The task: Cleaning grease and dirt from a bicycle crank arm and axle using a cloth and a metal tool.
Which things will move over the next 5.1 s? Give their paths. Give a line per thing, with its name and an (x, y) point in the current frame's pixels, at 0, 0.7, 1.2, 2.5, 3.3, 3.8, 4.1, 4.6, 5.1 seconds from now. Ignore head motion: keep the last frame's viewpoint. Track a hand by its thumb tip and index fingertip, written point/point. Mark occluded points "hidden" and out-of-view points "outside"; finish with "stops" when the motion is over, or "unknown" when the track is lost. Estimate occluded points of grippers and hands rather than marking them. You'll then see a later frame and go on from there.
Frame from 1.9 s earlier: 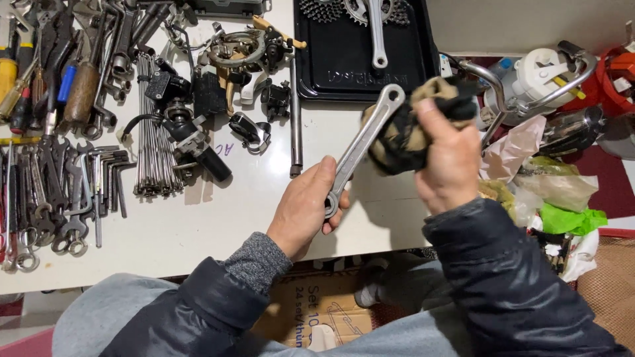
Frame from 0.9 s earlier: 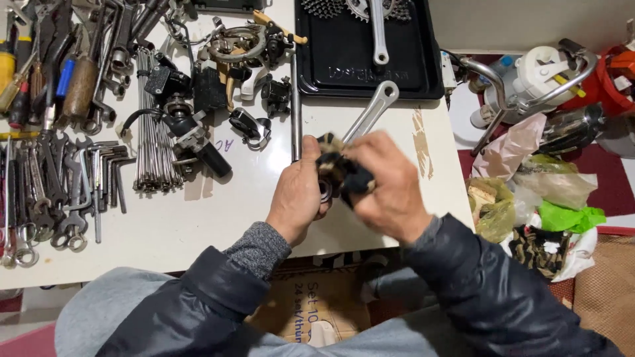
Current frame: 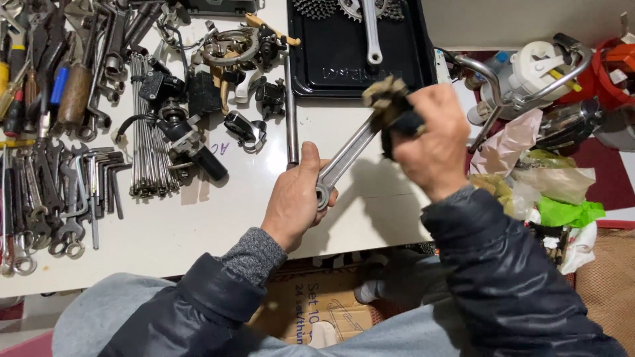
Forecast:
silver bicycle crank arm: (352, 151) (353, 151) (354, 139) (345, 134) (348, 152) (351, 159) (352, 153) (360, 145) (355, 147)
black and tan cloth: (394, 112) (397, 114) (338, 167) (347, 165) (372, 136) (369, 150) (350, 164) (408, 119) (405, 119)
left hand: (303, 144)/(341, 179) (302, 144)/(339, 178) (303, 132)/(336, 177) (281, 132)/(328, 165) (332, 157)/(334, 188) (336, 184)/(332, 173) (329, 185)/(328, 173) (335, 178)/(330, 162) (341, 176)/(339, 154)
right hand: (395, 118)/(398, 112) (396, 119)/(399, 109) (338, 177)/(334, 162) (347, 166)/(349, 159) (374, 145)/(369, 126) (367, 159)/(366, 143) (347, 172)/(347, 165) (395, 122)/(395, 116) (398, 120)/(403, 113)

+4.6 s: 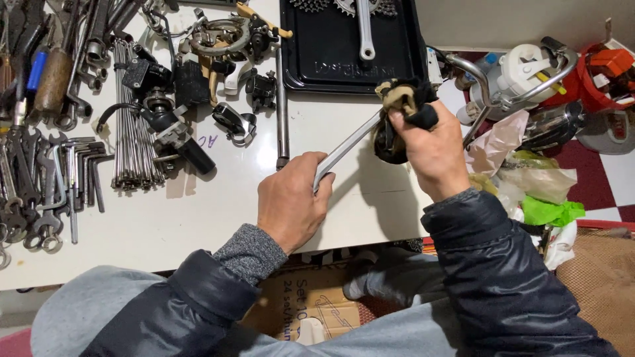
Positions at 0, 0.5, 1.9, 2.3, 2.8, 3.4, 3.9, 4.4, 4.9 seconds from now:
silver bicycle crank arm: (354, 140) (349, 142) (380, 149) (372, 147) (376, 159) (287, 92) (272, 91) (282, 91) (283, 90)
black and tan cloth: (402, 116) (399, 115) (422, 119) (433, 109) (432, 113) (327, 219) (333, 165) (333, 154) (376, 115)
left hand: (328, 173)/(323, 157) (335, 171)/(333, 148) (345, 184)/(353, 157) (344, 167)/(352, 165) (347, 171)/(359, 185) (270, 104)/(295, 109) (255, 100)/(280, 105) (265, 104)/(287, 108) (266, 105)/(287, 108)
right hand: (389, 118)/(389, 112) (392, 117)/(397, 110) (419, 90)/(424, 88) (438, 86)/(437, 82) (436, 80)/(432, 84) (320, 232)/(308, 211) (322, 166)/(339, 148) (351, 170)/(328, 146) (383, 131)/(385, 119)

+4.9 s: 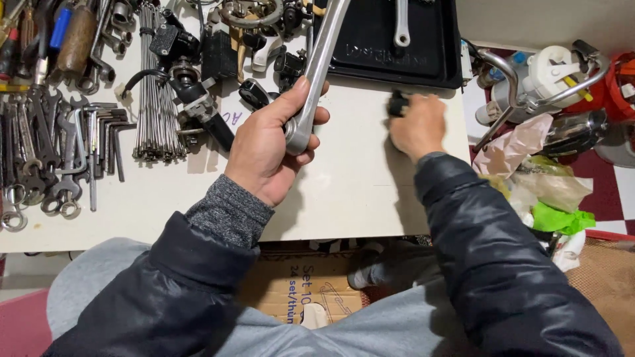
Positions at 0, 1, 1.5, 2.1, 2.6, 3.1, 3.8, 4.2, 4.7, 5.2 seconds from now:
silver bicycle crank arm: (319, 64) (317, 64) (348, 125) (375, 117) (364, 129) (391, 130) (392, 139) (388, 147) (386, 128) (378, 126)
black and tan cloth: (399, 104) (424, 79) (384, 83) (447, 55) (399, 88) (451, 93) (441, 107) (433, 104) (470, 90) (404, 118)
left hand: (300, 78)/(318, 85) (301, 82)/(311, 80) (334, 113)/(355, 134) (354, 122)/(365, 142) (349, 118)/(362, 116) (369, 149)/(370, 134) (372, 151)/(375, 143) (378, 174)/(372, 146) (365, 130)/(386, 137) (375, 137)/(365, 158)
right hand: (404, 122)/(407, 109) (416, 70)/(427, 58) (380, 80)/(393, 70) (437, 58)/(448, 51) (385, 86)/(401, 70) (437, 80)/(439, 60) (417, 92)/(427, 87) (401, 96)/(421, 92) (485, 58)/(475, 46) (386, 105)/(392, 92)

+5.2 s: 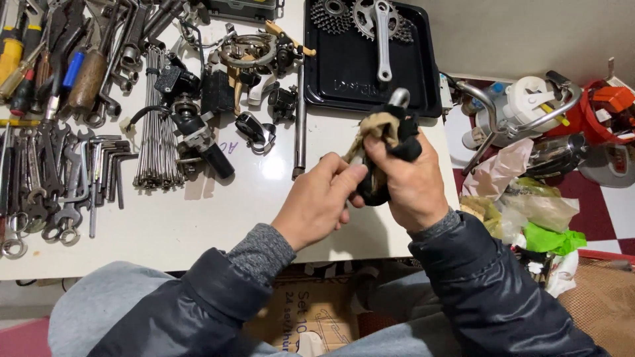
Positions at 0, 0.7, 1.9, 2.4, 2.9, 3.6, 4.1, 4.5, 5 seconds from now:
silver bicycle crank arm: (363, 157) (356, 165) (398, 138) (387, 146) (370, 167) (362, 155) (382, 173) (390, 178) (376, 180)
black and tan cloth: (385, 149) (394, 173) (392, 178) (389, 180) (386, 183) (383, 156) (425, 113) (434, 111) (409, 107)
left hand: (360, 166)/(353, 185) (350, 178)/(340, 189) (369, 189)/(363, 179) (367, 203)/(367, 198) (364, 211)/(359, 167) (360, 188)/(358, 165) (373, 193)/(376, 171) (375, 203)/(376, 178) (374, 199)/(372, 170)
right hand: (368, 139)/(373, 128) (374, 164)/(389, 162) (376, 154)/(372, 143) (372, 155)/(364, 153) (393, 133)/(376, 148) (394, 165)/(358, 152) (445, 114)/(425, 114) (451, 97)/(454, 91) (390, 122)/(404, 108)

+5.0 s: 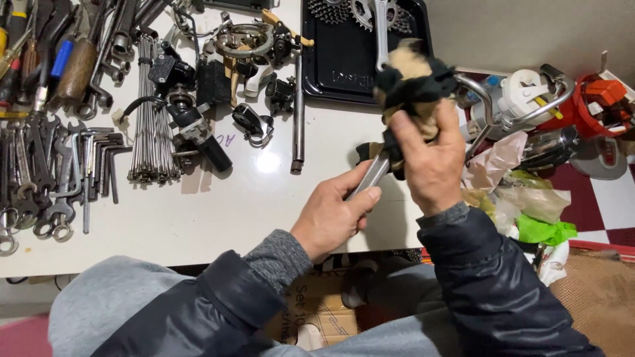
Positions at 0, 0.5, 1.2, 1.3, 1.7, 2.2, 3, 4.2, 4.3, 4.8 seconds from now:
silver bicycle crank arm: (375, 172) (379, 162) (386, 172) (390, 175) (370, 166) (356, 170) (351, 179) (359, 152) (355, 149) (377, 140)
black and tan cloth: (412, 97) (426, 117) (447, 127) (447, 132) (430, 115) (400, 135) (396, 131) (395, 154) (383, 164) (382, 140)
left hand: (373, 191)/(371, 162) (367, 172)/(372, 171) (363, 174)/(384, 196) (363, 176)/(385, 195) (354, 165)/(377, 188) (329, 148)/(356, 199) (342, 150)/(360, 170) (345, 158)/(356, 176) (347, 158)/(349, 164) (368, 194)/(360, 141)
right hand: (391, 112)/(406, 98) (414, 115)/(427, 100) (451, 110)/(444, 105) (470, 109)/(446, 106) (418, 112)/(430, 98) (380, 146)/(399, 121) (382, 133)/(391, 112) (410, 112)/(407, 118) (385, 141)/(403, 127) (372, 157)/(361, 156)

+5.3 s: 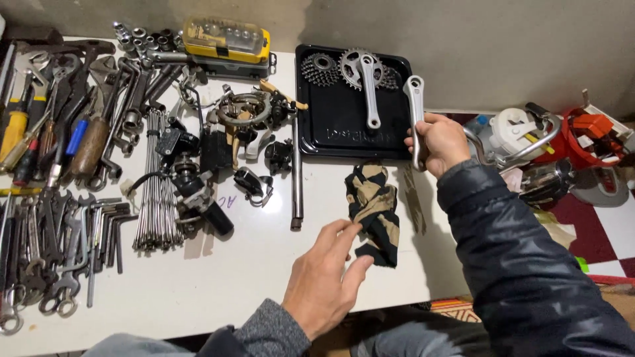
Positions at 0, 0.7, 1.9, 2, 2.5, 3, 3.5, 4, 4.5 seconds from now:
silver bicycle crank arm: (417, 121) (387, 89) (384, 94) (383, 92) (381, 83) stops
left hand: (363, 259)/(357, 226) (357, 265)/(355, 243) (358, 285)/(357, 262) (359, 285)/(356, 262) (355, 292)/(354, 268) (355, 287)/(350, 270) (346, 287)/(341, 277) (313, 224)/(289, 211) (312, 217)/(289, 209)
right hand: (424, 126)/(417, 118) (391, 93)/(389, 87) (383, 102)/(391, 89) (387, 100)/(393, 87) (382, 94)/(385, 81) (392, 104)/(397, 96) (369, 273)/(358, 251) (369, 241)/(374, 211) (378, 242)/(383, 192)

